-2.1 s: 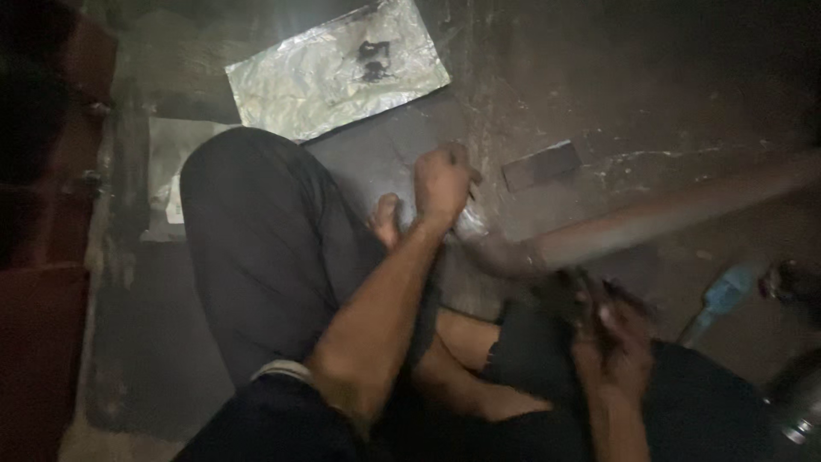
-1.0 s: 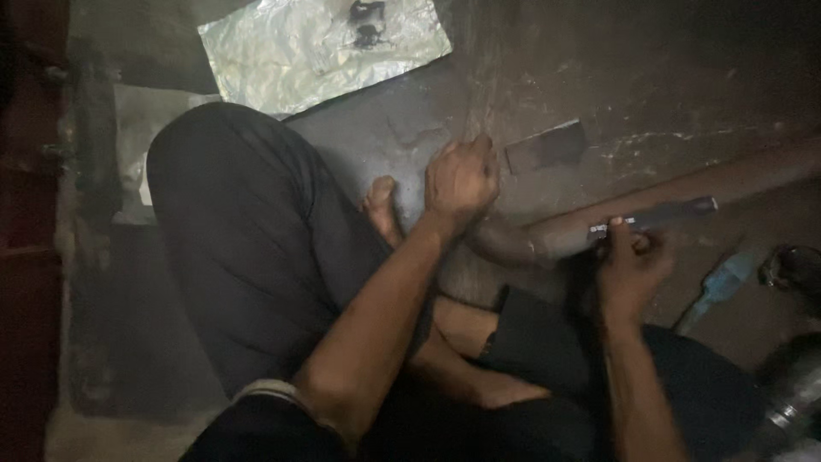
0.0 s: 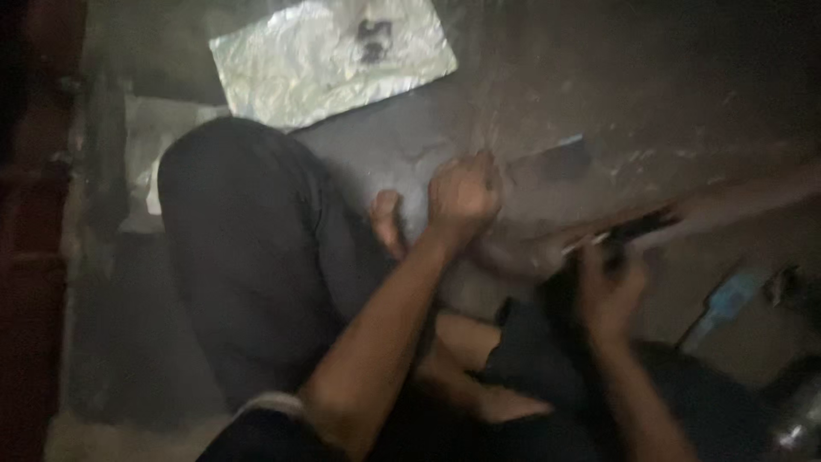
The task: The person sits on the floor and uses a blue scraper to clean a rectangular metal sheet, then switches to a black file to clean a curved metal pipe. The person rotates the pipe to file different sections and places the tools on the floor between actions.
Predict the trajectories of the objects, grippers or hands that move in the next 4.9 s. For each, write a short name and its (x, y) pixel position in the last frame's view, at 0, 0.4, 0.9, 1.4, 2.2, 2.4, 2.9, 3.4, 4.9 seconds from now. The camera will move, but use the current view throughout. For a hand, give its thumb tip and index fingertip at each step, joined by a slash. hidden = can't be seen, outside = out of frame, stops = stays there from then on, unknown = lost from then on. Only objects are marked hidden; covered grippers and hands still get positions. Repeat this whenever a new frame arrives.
curved rusty metal pipe: (667, 209) (651, 207) (657, 221) (651, 215) (641, 226) (650, 233) (648, 227) (646, 229) (662, 230)
black flat file with white lettering: (626, 232) (654, 219) (667, 231) (674, 221) (648, 241) (629, 262) (699, 240) (701, 238) (764, 205)
left hand: (493, 168)/(489, 158) (491, 177)/(486, 163) (491, 180)/(488, 178) (492, 178)/(487, 160) (489, 175)/(485, 161) (491, 172)/(488, 156) (488, 184)/(486, 167) (486, 175)/(482, 162) (482, 177)/(477, 169)
right hand: (589, 250)/(599, 251) (608, 232)/(616, 232) (615, 242)/(614, 256) (620, 239)/(637, 247) (612, 253)/(612, 251) (602, 254)/(606, 254) (655, 261)/(661, 266) (654, 244)/(667, 245) (698, 223)/(694, 233)

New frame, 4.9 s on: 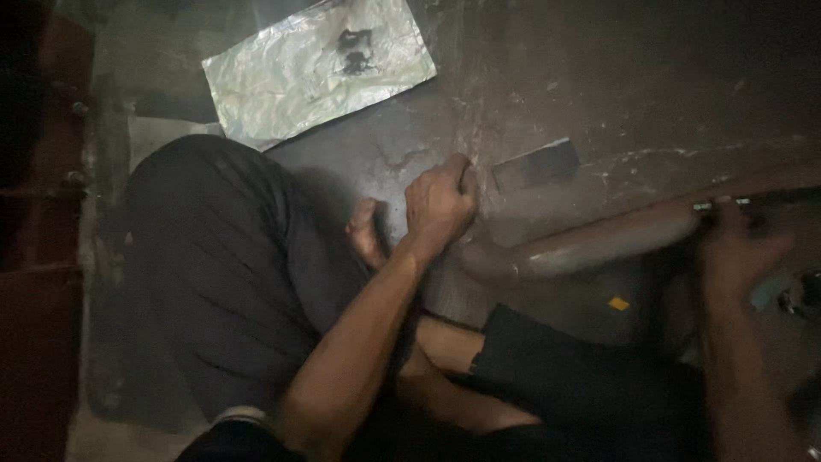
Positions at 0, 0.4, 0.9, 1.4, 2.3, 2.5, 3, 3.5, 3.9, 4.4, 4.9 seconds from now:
curved rusty metal pipe: (648, 228) (627, 231) (628, 227) (635, 234) (609, 239) (626, 234) (618, 238) (643, 231) (607, 235) (643, 236) (619, 235)
black flat file with white lettering: (759, 200) (669, 222) (730, 188) (734, 181) (659, 205) (712, 175) (675, 192) (603, 234) (663, 181) (586, 225) (694, 170)
right hand: (691, 219)/(689, 230) (648, 212)/(668, 228) (689, 197)/(704, 202) (709, 202)/(705, 221) (647, 241)/(657, 245) (673, 234)/(684, 242) (673, 236)/(679, 236) (639, 249)/(647, 241) (635, 252)/(645, 243) (618, 241)/(624, 242) (653, 226)/(663, 217)

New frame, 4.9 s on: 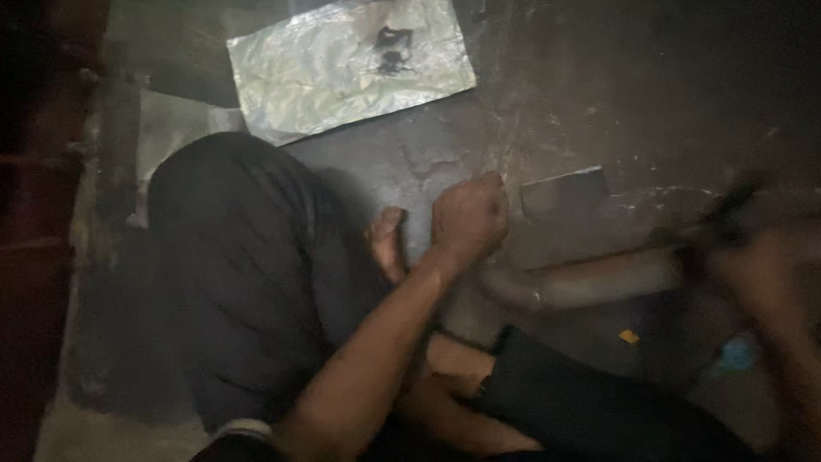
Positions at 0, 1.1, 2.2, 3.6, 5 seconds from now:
curved rusty metal pipe: (654, 268) (693, 270) (683, 298) (652, 310) (653, 299)
black flat file with white lettering: (727, 208) outside outside (771, 388) (614, 363)
left hand: (498, 196)/(494, 194) (505, 172)/(498, 166) (521, 245)/(493, 181) (465, 322)/(504, 285) (478, 292)/(484, 246)
right hand: (679, 260)/(689, 252) outside/(808, 340) outside (705, 358)/(698, 366) (736, 359)/(736, 359)

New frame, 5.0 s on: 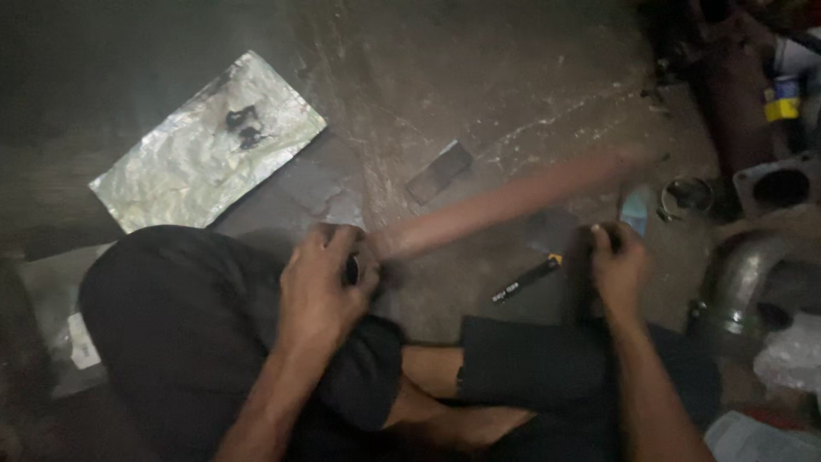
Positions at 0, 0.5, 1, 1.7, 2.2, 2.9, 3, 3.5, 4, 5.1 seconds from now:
curved rusty metal pipe: (488, 208) (450, 224) (448, 221) (500, 205) (496, 173) (493, 167) (490, 167) (500, 170) (503, 169) (481, 217)
small dark sandpaper piece: (439, 172) (427, 182) (457, 210) (468, 228) (450, 237) hidden hidden hidden (451, 234) hidden
left hand: (374, 269)/(361, 235) (374, 276)/(359, 242) (376, 279)/(361, 243) (377, 260)/(360, 242) (372, 255)/(346, 233) (365, 252)/(337, 237) (364, 251)/(339, 242) (364, 257)/(340, 235) (367, 256)/(344, 243) (393, 351)/(390, 311)
right hand: (594, 227)/(598, 228) (434, 201)/(415, 165) (476, 210)/(468, 192) (413, 278)/(423, 224) (444, 269)/(446, 240) (523, 213)/(536, 179) (461, 254)/(466, 211) (435, 269)/(429, 230) (431, 270)/(426, 227) (480, 240)/(480, 198)

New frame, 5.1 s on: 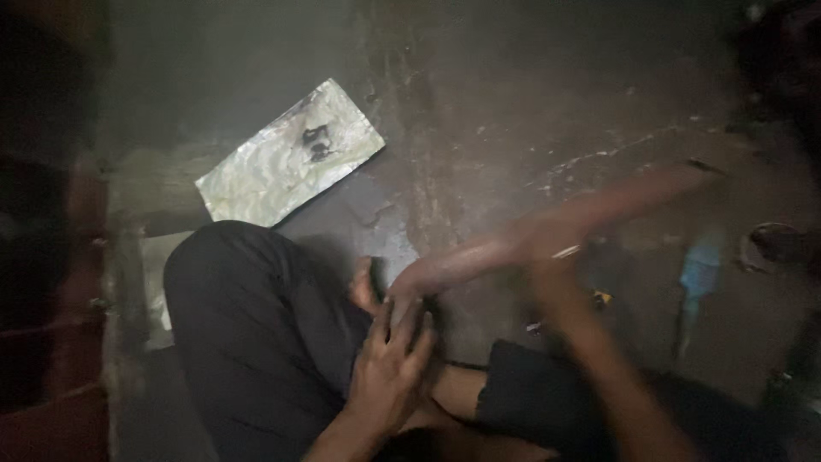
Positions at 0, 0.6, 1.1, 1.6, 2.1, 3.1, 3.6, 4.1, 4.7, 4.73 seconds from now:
curved rusty metal pipe: (526, 240) (525, 233) (519, 243) (522, 246) (514, 246) (513, 239) (510, 238) (512, 237) (529, 228) (538, 223)
small dark sandpaper piece: hidden (611, 199) (591, 221) (569, 244) (542, 257) hidden hidden (639, 203) hidden hidden
left hand: (423, 358)/(425, 318) (442, 396)/(435, 323) (432, 374)/(429, 318) (434, 374)/(431, 323) (434, 371)/(432, 323) (429, 367)/(426, 321) (428, 368)/(426, 318) (432, 381)/(426, 317) (415, 267)/(401, 250) (412, 256)/(398, 241)
right hand: (525, 263)/(529, 222) (566, 244)/(586, 217) (591, 230)/(609, 196) (548, 277)/(542, 238) (530, 275)/(535, 228) (533, 274)/(553, 273) (597, 229)/(595, 260) (608, 211)/(617, 208) (580, 211)/(585, 216) (552, 221)/(560, 218)

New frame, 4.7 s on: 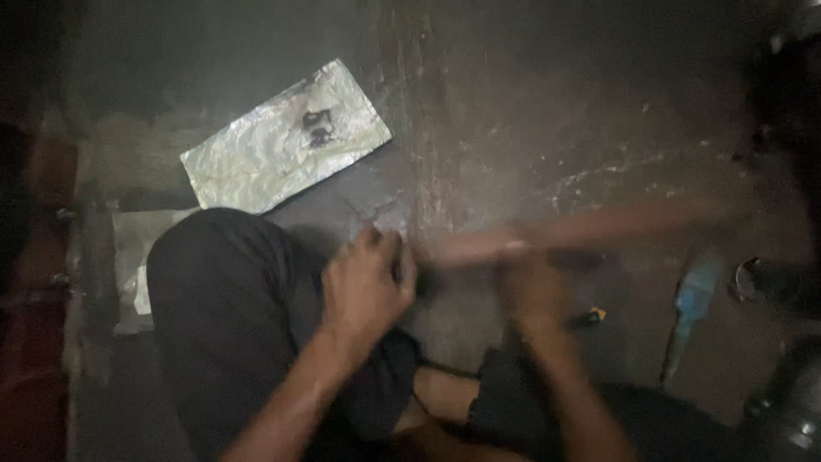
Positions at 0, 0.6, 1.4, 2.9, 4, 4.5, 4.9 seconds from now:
curved rusty metal pipe: (539, 236) (539, 228) (527, 217) (553, 228) (431, 325) (417, 291) (394, 294)
small dark sandpaper piece: hidden hidden (648, 175) (491, 232) hidden hidden hidden
left hand: (406, 263)/(392, 246) (388, 190)/(370, 180) (431, 197)/(422, 182) (437, 271)/(441, 219) outside/(275, 378) (259, 437)/(284, 359) (251, 433)/(273, 360)
right hand: (548, 231)/(555, 229) (498, 247)/(507, 260) (621, 194)/(617, 206) (480, 243)/(495, 211) (387, 461)/(386, 410) (374, 348)/(369, 318) (361, 333)/(364, 295)

